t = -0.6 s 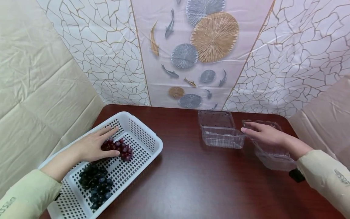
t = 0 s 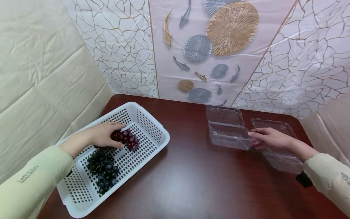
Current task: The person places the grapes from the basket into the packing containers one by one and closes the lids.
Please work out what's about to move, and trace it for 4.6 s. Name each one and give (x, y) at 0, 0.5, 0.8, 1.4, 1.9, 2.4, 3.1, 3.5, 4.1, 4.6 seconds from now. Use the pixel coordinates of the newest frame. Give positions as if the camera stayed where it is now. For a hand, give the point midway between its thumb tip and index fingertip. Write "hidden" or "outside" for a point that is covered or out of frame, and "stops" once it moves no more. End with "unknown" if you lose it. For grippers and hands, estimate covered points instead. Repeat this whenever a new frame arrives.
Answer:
bunch of red grapes: (121, 138) (121, 138) (121, 138) (119, 140) (120, 141) (122, 143) (121, 140) (118, 137) (127, 129) (129, 120)
clear plastic clamshell container: (228, 130) (228, 131) (227, 131) (226, 133) (225, 134) (225, 135) (225, 134) stops
left hand: (130, 135) (129, 133) (130, 133) (129, 139) (131, 139) (131, 143) (132, 138) (130, 133) (132, 120) (131, 112)
right hand: (252, 133) (250, 135) (249, 135) (248, 137) (248, 138) (247, 138) (247, 139) (246, 139) stops

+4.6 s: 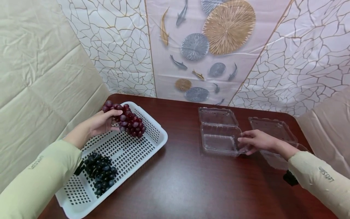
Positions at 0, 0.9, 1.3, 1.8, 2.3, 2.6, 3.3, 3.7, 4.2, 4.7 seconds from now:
bunch of red grapes: (126, 119) (148, 99) (164, 98) (185, 103) (203, 112) (210, 119) (220, 132) (222, 137) stops
left hand: (128, 112) (152, 91) (169, 90) (191, 95) (210, 103) (218, 110) (225, 122) (227, 129) (224, 128) (228, 129)

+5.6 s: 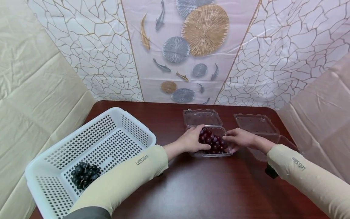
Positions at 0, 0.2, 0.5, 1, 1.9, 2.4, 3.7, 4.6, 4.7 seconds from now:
left hand: (210, 134) (208, 133) (210, 133) (208, 127) (206, 131) (203, 130) (200, 115) (189, 111) (189, 111)

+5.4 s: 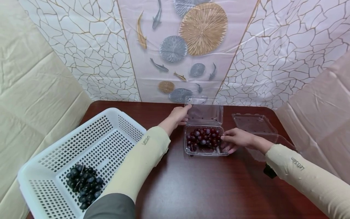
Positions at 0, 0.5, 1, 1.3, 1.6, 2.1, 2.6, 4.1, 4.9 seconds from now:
clear plastic clamshell container: (205, 132) (206, 131) (206, 134) (206, 136) (206, 138) stops
left hand: (192, 107) (194, 102) (205, 109) (209, 118) (211, 128) (210, 134) (209, 142) (206, 146) (196, 131)
right hand: (224, 139) (223, 139) (223, 139) (223, 139) (223, 138) (230, 137) (237, 141) (225, 153) (224, 153)

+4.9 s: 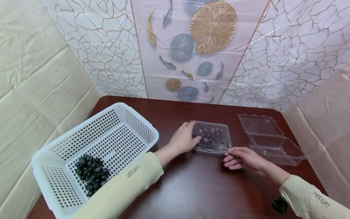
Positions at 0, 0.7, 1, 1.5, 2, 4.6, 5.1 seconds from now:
bunch of red grapes: (208, 134) (208, 134) (208, 134) (208, 134) (201, 130) (199, 123) (199, 123)
clear plastic clamshell container: (210, 137) (209, 137) (209, 137) (207, 135) (204, 132) (200, 125) (200, 125)
left hand: (201, 128) (193, 138) (195, 139) (192, 140) (189, 137) (186, 114) (160, 115)

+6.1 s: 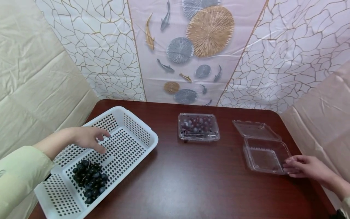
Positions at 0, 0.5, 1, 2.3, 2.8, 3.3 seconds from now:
left hand: (112, 144) (98, 160) (96, 168) unknown
right hand: (288, 162) (285, 166) (286, 167) (283, 167) stops

